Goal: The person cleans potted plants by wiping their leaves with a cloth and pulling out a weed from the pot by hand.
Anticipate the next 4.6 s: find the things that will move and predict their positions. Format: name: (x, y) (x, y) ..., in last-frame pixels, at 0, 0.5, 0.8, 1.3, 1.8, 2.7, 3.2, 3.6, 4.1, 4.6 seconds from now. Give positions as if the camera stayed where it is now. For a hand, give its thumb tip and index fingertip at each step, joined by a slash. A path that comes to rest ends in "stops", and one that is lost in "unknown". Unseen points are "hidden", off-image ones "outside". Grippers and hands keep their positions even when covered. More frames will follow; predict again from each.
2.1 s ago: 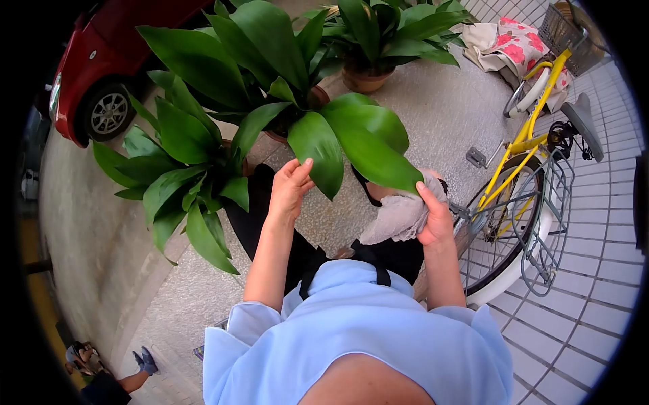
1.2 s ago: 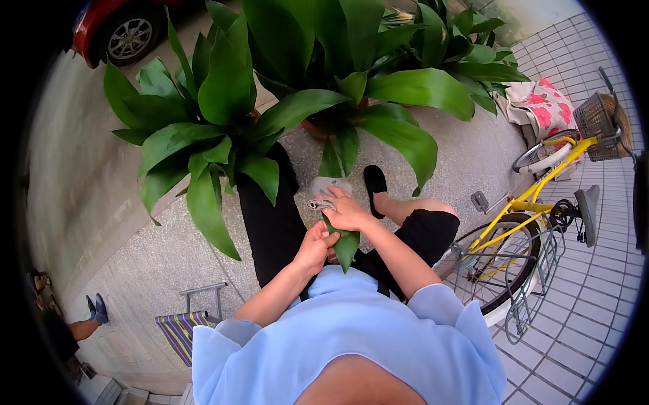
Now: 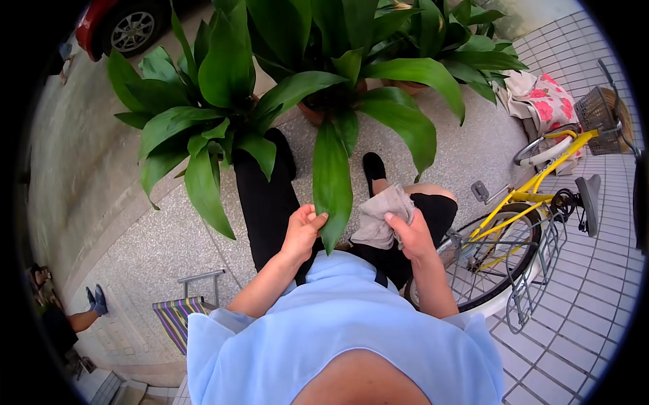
grey cleaning cloth: (383, 216) (314, 165) (326, 120) (366, 223) (361, 240) (422, 220) (338, 162) (343, 183) (402, 218) (456, 204)
left hand: (325, 214)/(325, 211) (335, 228)/(337, 214) (332, 228)/(334, 213) (327, 226)/(330, 218) (350, 211)/(349, 211) (362, 184)/(373, 178) (326, 179)/(361, 177) (317, 183)/(357, 179) (329, 163)/(365, 167) (313, 36)/(304, 30)
right hand: (387, 216)/(380, 206) (316, 179)/(325, 177) (321, 130)/(323, 133) (380, 225)/(363, 212) (383, 216)/(351, 208) (422, 237)/(419, 223) (337, 187)/(349, 162) (346, 213)/(347, 198) (437, 200)/(413, 198) (494, 218)/(477, 181)

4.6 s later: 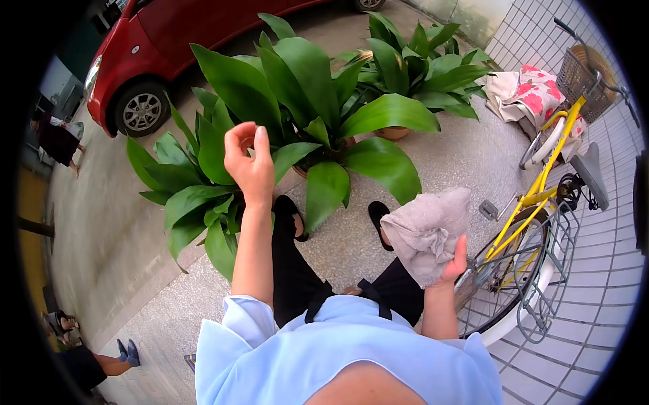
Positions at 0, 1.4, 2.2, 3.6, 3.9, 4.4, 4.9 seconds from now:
grey cleaning cloth: (428, 233) (345, 181) (371, 215) (327, 172) (326, 173) (325, 210) (326, 177)
left hand: (263, 128)/(257, 124) (335, 226)/(333, 216) (363, 177)/(356, 163) (328, 206)/(331, 199) (329, 207)/(332, 200) (300, 191)/(326, 194) (321, 196)/(329, 195)
right hand: (468, 236)/(446, 206) (334, 159)/(328, 161) (354, 217)/(356, 214) (312, 175)/(324, 175) (317, 172)/(327, 167) (326, 232)/(328, 212) (315, 177)/(318, 177)

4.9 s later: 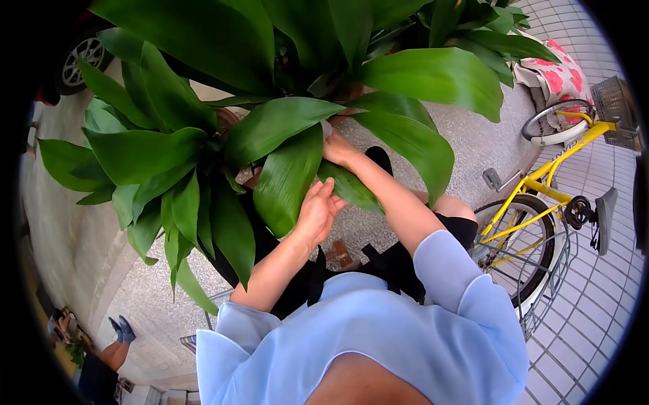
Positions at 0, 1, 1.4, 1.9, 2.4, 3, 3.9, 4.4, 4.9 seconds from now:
grey cleaning cloth: (327, 130) (357, 163) (372, 179) (383, 207) (378, 225) (389, 146) (362, 191) (368, 226) (370, 228)
left hand: (332, 178)/(343, 175) (350, 206)/(347, 197) (339, 170)/(342, 165) (362, 186)/(364, 175) (384, 184)/(381, 177) (348, 165)/(357, 156) (345, 174)/(356, 165) (357, 178)/(367, 171) (360, 180)/(369, 173)
right hand: (312, 131)/(314, 127) (341, 145)/(331, 143) (359, 170)/(352, 166) (363, 209)/(359, 196) (368, 230)/(368, 213) (377, 161)/(378, 149) (348, 186)/(334, 180) (338, 239)/(352, 207) (369, 222)/(374, 201)

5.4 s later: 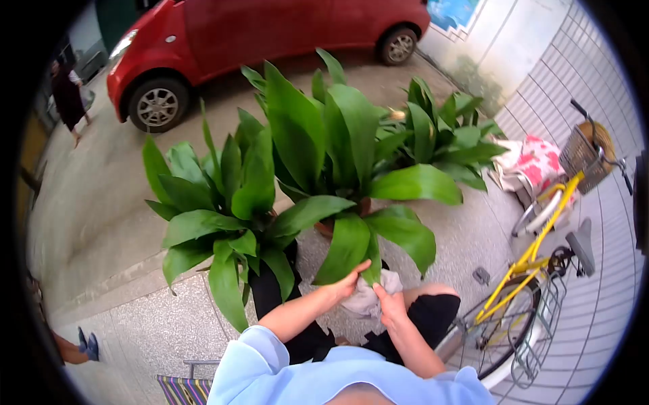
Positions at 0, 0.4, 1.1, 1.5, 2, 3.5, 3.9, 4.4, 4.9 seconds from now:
grey cleaning cloth: (372, 295) (413, 269) hidden hidden (376, 276) (371, 242) (381, 269) (385, 285) (388, 289)
left hand: (371, 262)/(376, 262) (375, 268)/(376, 265) (366, 281)/(369, 279) (372, 284)/(376, 283) (369, 292)/(368, 299) (363, 274)/(357, 263) (374, 274)/(365, 257) (368, 269)/(362, 256) (368, 267)/(362, 252)
right hand: (375, 285)/(379, 275) (403, 280)/(405, 270) (344, 247)/(344, 244) (349, 257)/(348, 253) (370, 283)/(371, 275) (364, 242)/(352, 244) (371, 276)/(370, 268) (383, 282)/(383, 277) (386, 289)/(387, 281)

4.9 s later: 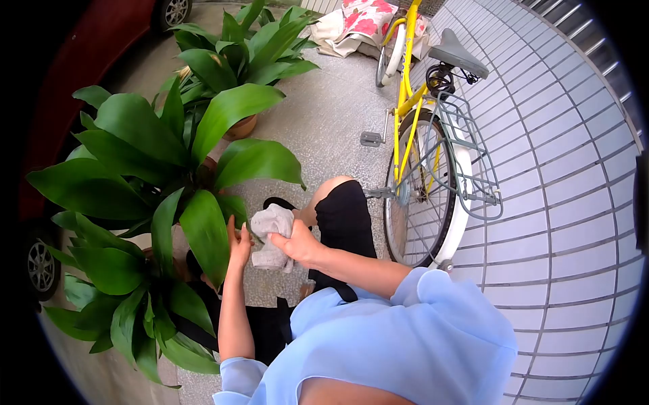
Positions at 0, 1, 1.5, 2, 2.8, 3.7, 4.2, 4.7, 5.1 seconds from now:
grey cleaning cloth: (272, 235) (286, 222) (279, 234) (280, 206) (275, 196) (224, 187) (257, 222) (294, 258) (296, 276)
left hand: (246, 226)/(233, 217) (257, 259)/(262, 245) (265, 248)/(261, 238) (157, 189)/(145, 185) (154, 196)/(157, 185) (257, 267)/(254, 241) (268, 273)/(244, 241) (256, 275)/(236, 247) (260, 241)/(240, 225)
right hand: (269, 237)/(265, 227) (312, 197)/(286, 198) (304, 228)/(276, 222) (308, 186)/(279, 185) (298, 174)/(271, 173) (223, 203)/(214, 203) (256, 245)/(241, 234) (293, 266)/(270, 239) (292, 291)/(272, 255)

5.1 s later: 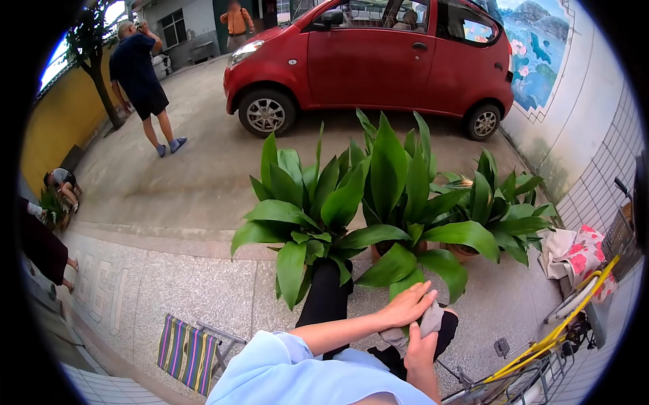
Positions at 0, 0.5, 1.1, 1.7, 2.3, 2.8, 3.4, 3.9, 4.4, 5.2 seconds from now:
grey cleaning cloth: (421, 324) (420, 307) (419, 271) (412, 311) (445, 322) (442, 320) (432, 344) (461, 313) (431, 318) (388, 322)
left hand: (431, 294)/(426, 281) (416, 281)/(421, 264) (415, 289)/(414, 271) (419, 277)/(413, 245) (445, 322)/(455, 280) (445, 318)/(454, 285) (427, 313)/(437, 318) (406, 331)/(413, 332) (399, 336)/(405, 338) (377, 313)/(396, 326)
right hand: (411, 325)/(426, 305) (426, 331)/(413, 311) (423, 290)/(412, 276) (424, 334)/(410, 305) (446, 332)/(445, 305) (441, 322)/(453, 305) (446, 335)/(449, 323) (443, 327)/(457, 307) (385, 300)/(392, 292) (392, 344)/(392, 326)

